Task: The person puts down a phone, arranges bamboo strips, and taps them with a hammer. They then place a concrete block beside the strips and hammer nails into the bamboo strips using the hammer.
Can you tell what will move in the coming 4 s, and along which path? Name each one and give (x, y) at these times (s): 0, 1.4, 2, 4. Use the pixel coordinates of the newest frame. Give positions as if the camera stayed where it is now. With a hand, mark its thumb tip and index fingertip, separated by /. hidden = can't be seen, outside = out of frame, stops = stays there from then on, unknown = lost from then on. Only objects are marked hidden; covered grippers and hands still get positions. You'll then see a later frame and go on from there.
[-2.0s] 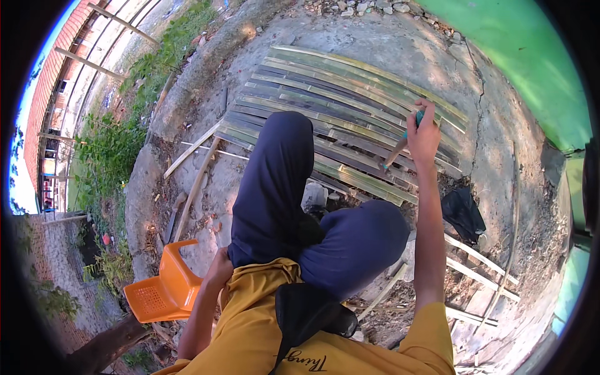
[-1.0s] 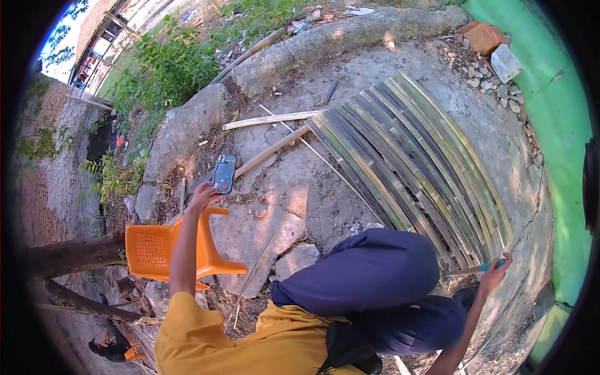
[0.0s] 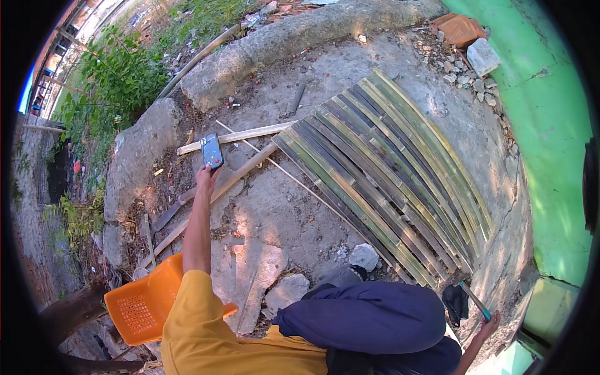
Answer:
hammer with teal grip: (474, 299) hidden (449, 308) (497, 297)
left hand: (208, 160)/(211, 158) (416, 99)/(417, 83) (488, 211)/(494, 200) unknown
right hand: (496, 310)/(498, 307) (450, 263)/(448, 264) (422, 291)/(420, 295) (465, 296)/(469, 299)

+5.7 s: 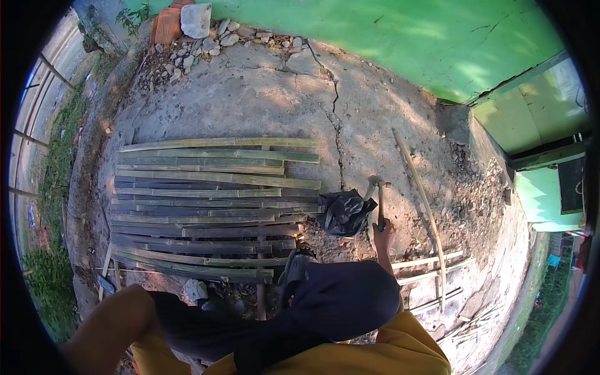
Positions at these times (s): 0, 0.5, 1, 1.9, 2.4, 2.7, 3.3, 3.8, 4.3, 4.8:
small metal nail: hidden hidden hidden hidden hidden hidden hidden hidden (317, 146) (305, 151)
right hand: (374, 223)/(382, 218) (388, 206)/(388, 198) (347, 211)/(350, 206) (345, 221)/(349, 214) (349, 222)/(352, 216) (343, 212)/(345, 208) (355, 211)/(356, 209) (375, 167)/(384, 147) (319, 151)/(329, 130) (307, 147)/(306, 142)

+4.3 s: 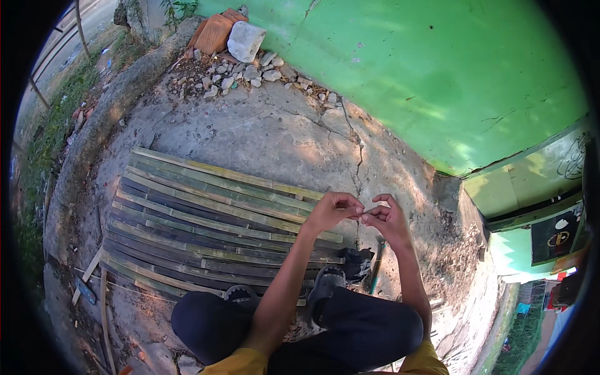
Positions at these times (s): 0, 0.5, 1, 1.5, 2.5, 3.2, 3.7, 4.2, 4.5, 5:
small metal nail: (362, 214) (332, 209) (327, 196) hidden hidden hidden hidden hidden (318, 187) (306, 190)
left hand: (359, 207)/(362, 206) (329, 206)/(330, 206) (288, 192)/(284, 182) (293, 197)/(293, 187) stops
right hand: (364, 218)/(371, 201) (335, 206)/(333, 201) (326, 188)/(321, 188) (307, 202)/(306, 190) (304, 201)/(305, 193) (305, 202)/(306, 194) (303, 202)/(304, 194) (303, 203)/(305, 195) (318, 188)/(317, 183) (304, 191)/(301, 183)

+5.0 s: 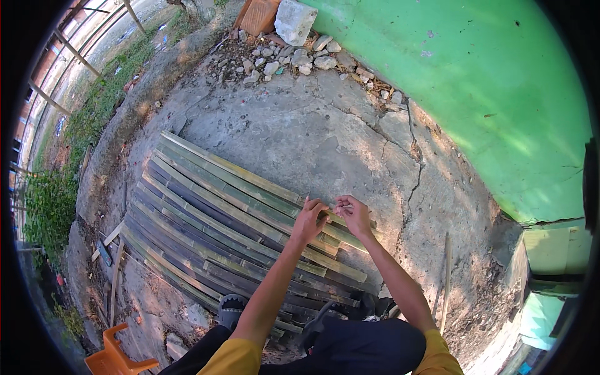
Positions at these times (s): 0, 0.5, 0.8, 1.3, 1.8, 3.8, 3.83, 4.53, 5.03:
hammer with teal grip: (401, 297) (401, 297) (401, 297) (401, 297) (401, 297) (345, 239) (345, 238) (346, 232) (344, 232)
small metal nail: (341, 207) (333, 209) (330, 211) (323, 214) (326, 212) hidden hidden hidden hidden
right hand: (339, 208)/(337, 198) (335, 208)/(336, 197) (333, 211)/(334, 199) (330, 214)/(330, 207) (369, 211)/(374, 202) (340, 233)/(345, 231) stops

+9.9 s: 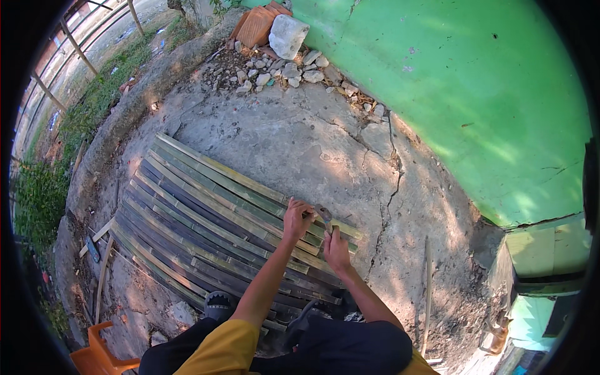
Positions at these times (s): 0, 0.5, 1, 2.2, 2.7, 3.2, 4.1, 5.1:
hammer with teal grip: (328, 225) (361, 229) (388, 238) (375, 242) stops
pale concrete block: (288, 37) (288, 37) (288, 37) (288, 37) (291, 38) (270, 36) (438, 203) (394, 262)
left hand: (311, 213)/(310, 208) (314, 213)/(310, 210) (289, 191)/(295, 176) (287, 152)/(277, 144) (288, 152)/(279, 145) (286, 154)/(278, 146) (281, 170)/(281, 160) (291, 247)/(295, 239)
right hand: (325, 231)/(330, 229) (358, 231)/(363, 231) (386, 243)/(394, 239) (318, 65)/(330, 56) (294, 35)/(317, 36) (271, 37)/(294, 26) (465, 205)/(477, 196) (415, 280)/(408, 276)

